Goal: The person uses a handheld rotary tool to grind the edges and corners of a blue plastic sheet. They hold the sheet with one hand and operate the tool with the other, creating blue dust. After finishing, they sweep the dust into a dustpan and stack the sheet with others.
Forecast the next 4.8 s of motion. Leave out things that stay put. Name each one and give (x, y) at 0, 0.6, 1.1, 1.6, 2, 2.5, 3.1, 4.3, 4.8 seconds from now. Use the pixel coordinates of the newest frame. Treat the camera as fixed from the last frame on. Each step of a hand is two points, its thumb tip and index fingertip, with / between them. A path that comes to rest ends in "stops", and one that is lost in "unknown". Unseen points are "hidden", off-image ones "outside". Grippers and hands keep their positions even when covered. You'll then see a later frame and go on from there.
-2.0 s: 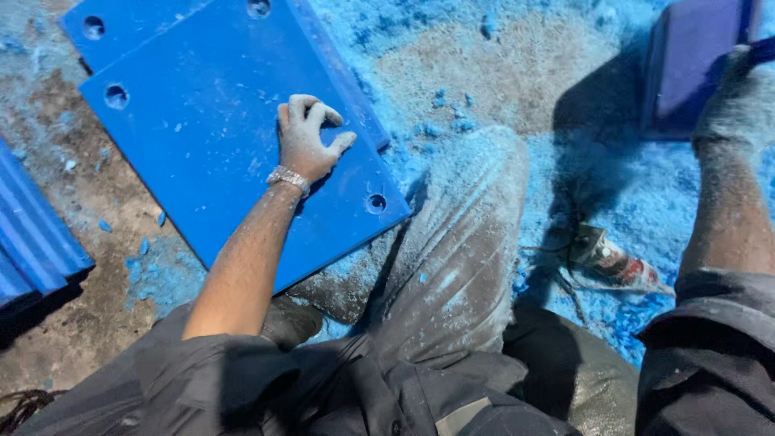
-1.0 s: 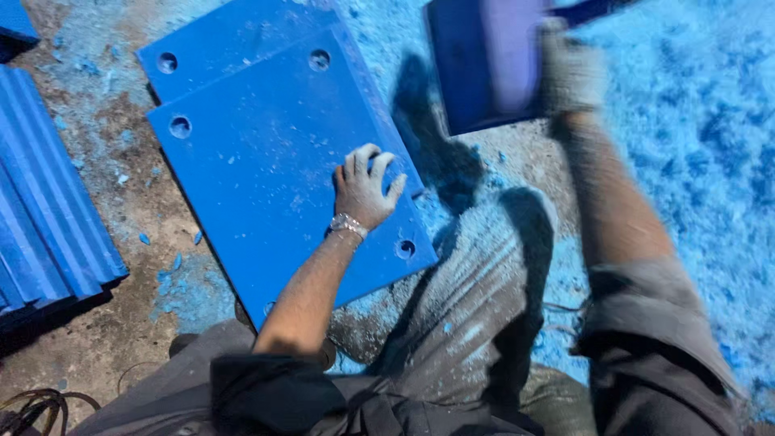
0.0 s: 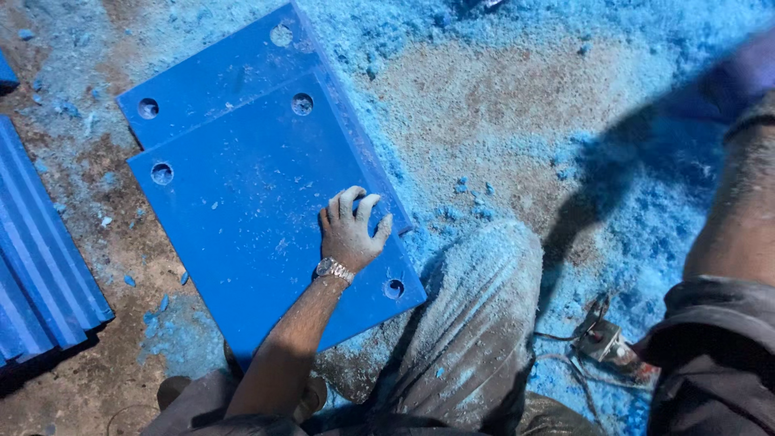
purple plastic dustpan: (739, 79) (740, 121) outside (742, 168) (742, 168) hidden hidden hidden hidden
blue plastic sheet with corner holes: (274, 222) (274, 222) (274, 222) (274, 222) (299, 225) (292, 217) (93, 119) outside outside
left hand: (389, 219)/(375, 198) (386, 216)/(372, 195) (384, 215)/(368, 196) (273, 216)/(252, 185) (223, 333)/(202, 315) (249, 319)/(234, 323) (111, 247)/(118, 247) (38, 243)/(20, 247) outside
right hand: (725, 46)/(739, 73) (774, 99)/(755, 139) (769, 135)/(757, 159) (677, 149)/(660, 159) (419, 282)/(436, 262) (379, 292)/(388, 273) (81, 239)/(107, 202) (191, 214)/(186, 209) (180, 198)/(177, 194)

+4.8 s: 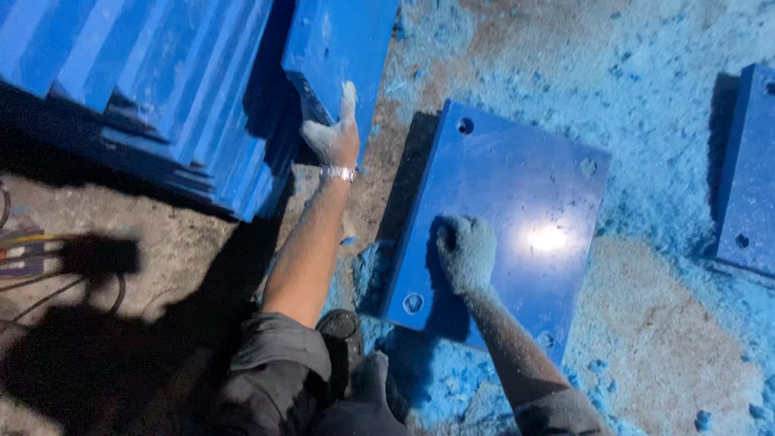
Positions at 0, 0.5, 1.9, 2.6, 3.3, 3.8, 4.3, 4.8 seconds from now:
blue plastic sheet with corner holes: (343, 51) (372, 4) outside outside outside outside outside outside
left hand: (350, 86)/(334, 92) (360, 13)/(312, 16) outside outside outside outside outside (540, 194)/(543, 168)
right hand: (444, 230)/(440, 224) (452, 228)/(452, 217) (455, 204)/(469, 178) (455, 211)/(468, 187) (453, 209)/(467, 184) (448, 203)/(462, 178) (451, 186)/(463, 164) (508, 203)/(513, 199)

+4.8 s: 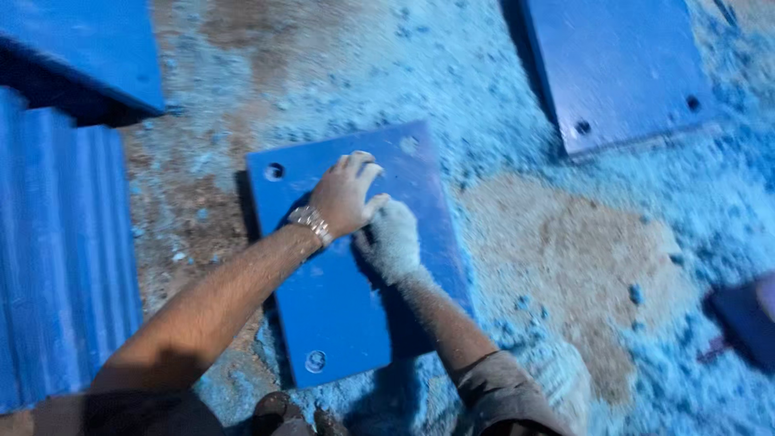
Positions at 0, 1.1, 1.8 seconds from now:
blue plastic sheet with corner holes: (620, 61) (660, 88) (607, 153)
left hand: (387, 197)/(378, 171) (483, 259)/(471, 237) (482, 261)/(471, 238)
right hand: (364, 224)/(367, 216) (571, 148)/(604, 143) (587, 271)/(596, 264)

